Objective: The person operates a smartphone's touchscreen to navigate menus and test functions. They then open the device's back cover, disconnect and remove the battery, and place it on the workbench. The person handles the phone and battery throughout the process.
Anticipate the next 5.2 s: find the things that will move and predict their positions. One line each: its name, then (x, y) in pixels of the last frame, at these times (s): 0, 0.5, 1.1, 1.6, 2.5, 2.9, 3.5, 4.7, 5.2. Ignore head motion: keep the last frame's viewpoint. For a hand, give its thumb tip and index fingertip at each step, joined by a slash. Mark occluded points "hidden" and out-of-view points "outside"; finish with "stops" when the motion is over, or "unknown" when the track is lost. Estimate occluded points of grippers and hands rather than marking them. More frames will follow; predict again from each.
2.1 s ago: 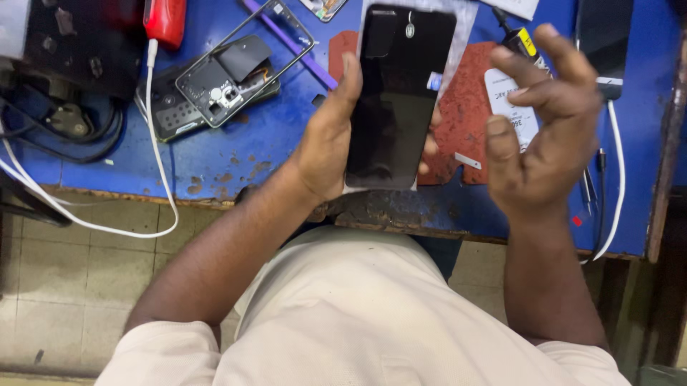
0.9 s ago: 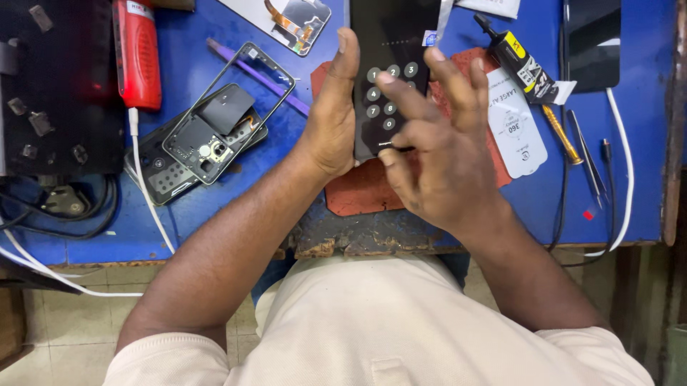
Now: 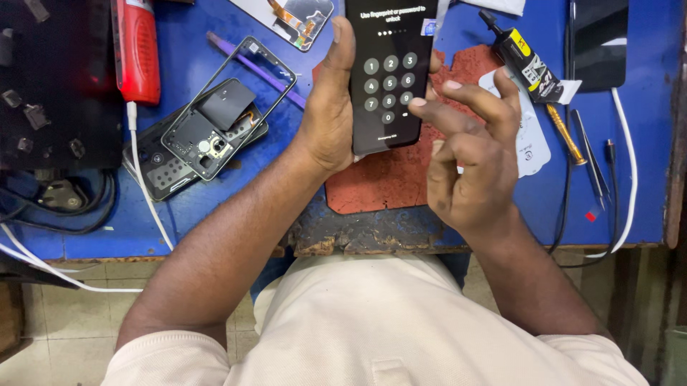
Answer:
black smartphone: (391, 62) (396, 64) (383, 61) (376, 61) (378, 59) (381, 58) (394, 66) (372, 71) (369, 71)
left hand: (326, 26)/(422, 45) (335, 30)/(420, 47) (320, 9)/(415, 29) (311, 13)/(406, 30) (311, 23)/(404, 32) (312, 23)/(406, 28) (338, 16)/(430, 32) (310, 19)/(399, 27) (310, 16)/(393, 27)
right hand: (438, 130)/(449, 147) (414, 128)/(427, 136) (508, 89)/(509, 81) (438, 124)/(447, 118) (394, 143)/(407, 139) (407, 132)/(416, 127) (446, 85)/(455, 86) (400, 152)/(408, 163) (429, 145)/(430, 160)

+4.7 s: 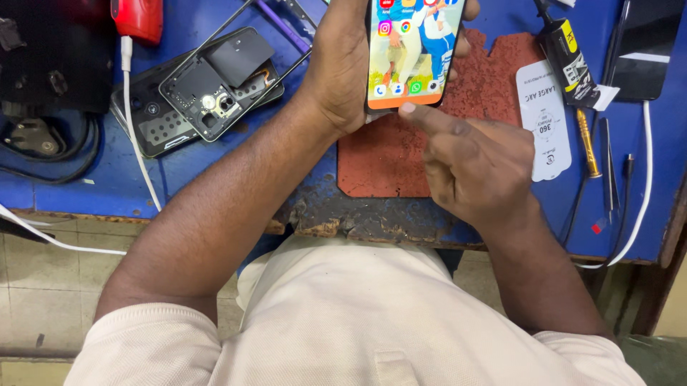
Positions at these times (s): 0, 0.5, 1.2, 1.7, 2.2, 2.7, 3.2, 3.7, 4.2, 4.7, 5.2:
left hand: outside outside outside outside outside outside outside outside outside outside/(434, 2) outside
right hand: (430, 130)/(441, 142) (461, 127)/(462, 143) (452, 131)/(459, 152) (411, 134)/(422, 142) (410, 133)/(417, 144) (422, 125)/(432, 139) (421, 131)/(428, 142) (413, 131)/(419, 144) (428, 112)/(437, 123) (413, 138)/(420, 151) (430, 119)/(432, 135)

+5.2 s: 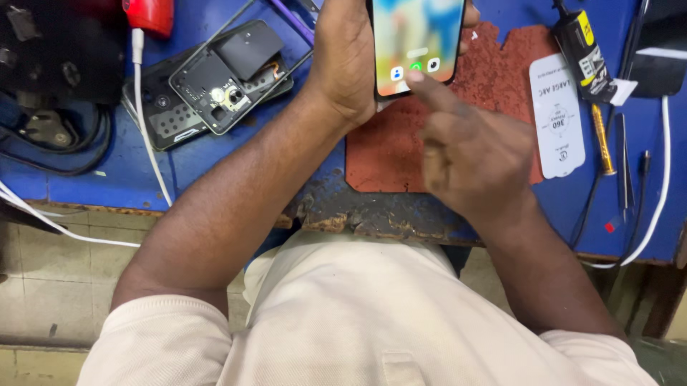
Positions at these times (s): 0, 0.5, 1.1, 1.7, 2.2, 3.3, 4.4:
black smartphone: (418, 28) (402, 21) (452, 47) (453, 54) (456, 46) (423, 38) (446, 46)
left hand: outside outside outside/(484, 33) outside/(478, 18) outside/(487, 34) outside outside/(476, 18)
right hand: (437, 114)/(439, 131) (466, 104)/(471, 113) (553, 50)/(542, 56) (519, 49)/(517, 41) (462, 84)/(465, 82) (440, 139)/(447, 150) (517, 55)/(539, 56)

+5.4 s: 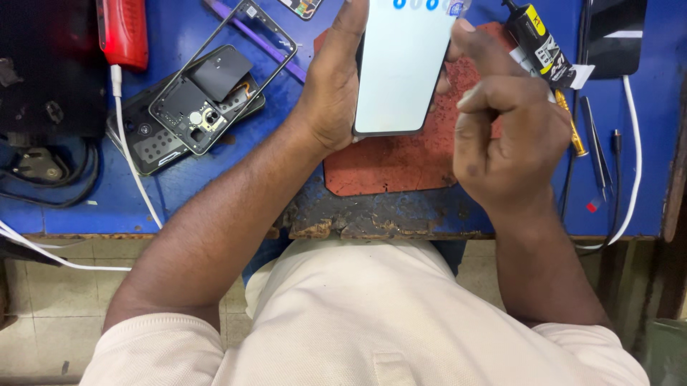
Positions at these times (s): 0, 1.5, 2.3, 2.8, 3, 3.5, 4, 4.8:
black smartphone: (404, 51) (406, 63) (407, 67) stops
left hand: outside/(434, 14) outside/(449, 64) outside/(448, 66) outside/(450, 65) outside/(448, 71) outside/(446, 67) outside/(442, 64) outside/(441, 61)
right hand: (473, 88)/(474, 95) (457, 64)/(461, 58) (451, 72)/(457, 65) (451, 71)/(460, 69) (453, 72)/(460, 68) (451, 71)/(460, 71) stops

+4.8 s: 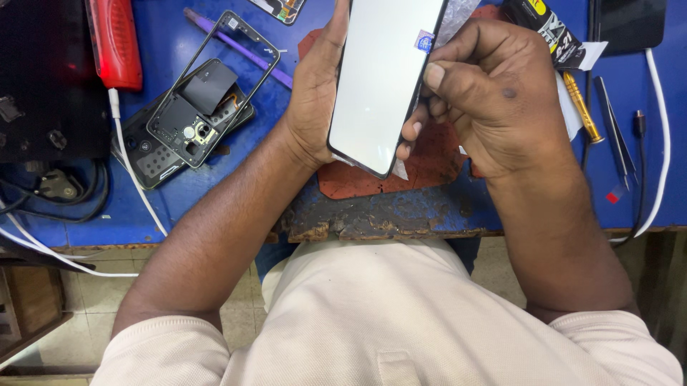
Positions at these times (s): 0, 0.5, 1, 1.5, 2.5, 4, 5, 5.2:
black smartphone: (383, 73) (384, 73) (365, 38) (367, 42) (386, 55) (405, 62) (394, 57) (382, 53)
left hand: (326, 2)/(422, 61) outside/(424, 60) outside/(385, 3) outside/(388, 10) outside/(413, 29) outside/(436, 41) (335, 6)/(411, 25) (327, 3)/(398, 10)
right hand: (432, 69)/(438, 73) (435, 69)/(442, 71) (420, 113)/(407, 93) (439, 90)/(426, 74) (439, 69)/outside (447, 52)/outside (423, 89)/outside (400, 110)/(413, 59)

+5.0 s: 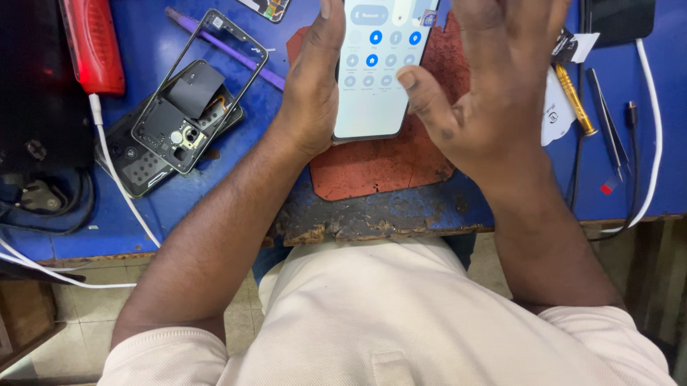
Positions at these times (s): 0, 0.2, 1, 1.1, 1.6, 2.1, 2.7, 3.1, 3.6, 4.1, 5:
black smartphone: (382, 54) (370, 49) (365, 46) (365, 48) (370, 50) (371, 46) (371, 43) (366, 45) (363, 43) (380, 53) (372, 52)
left hand: (320, 2)/(398, 20) outside/(385, 5) outside/(387, 10) outside/(388, 13) outside/(391, 11) outside/(375, 4) outside/(370, 3) outside/(376, 3) outside/(377, 8) (328, 20)/outside outside/(393, 18)
right hand: (412, 86)/outside (390, 107)/(401, 56) (429, 77)/(426, 58) (428, 77)/(427, 55) (419, 80)/(424, 48) (385, 122)/(376, 68) (381, 116)/(389, 61) (390, 113)/(393, 67) (398, 98)/(404, 61) (402, 85)/outside (421, 78)/(443, 28)

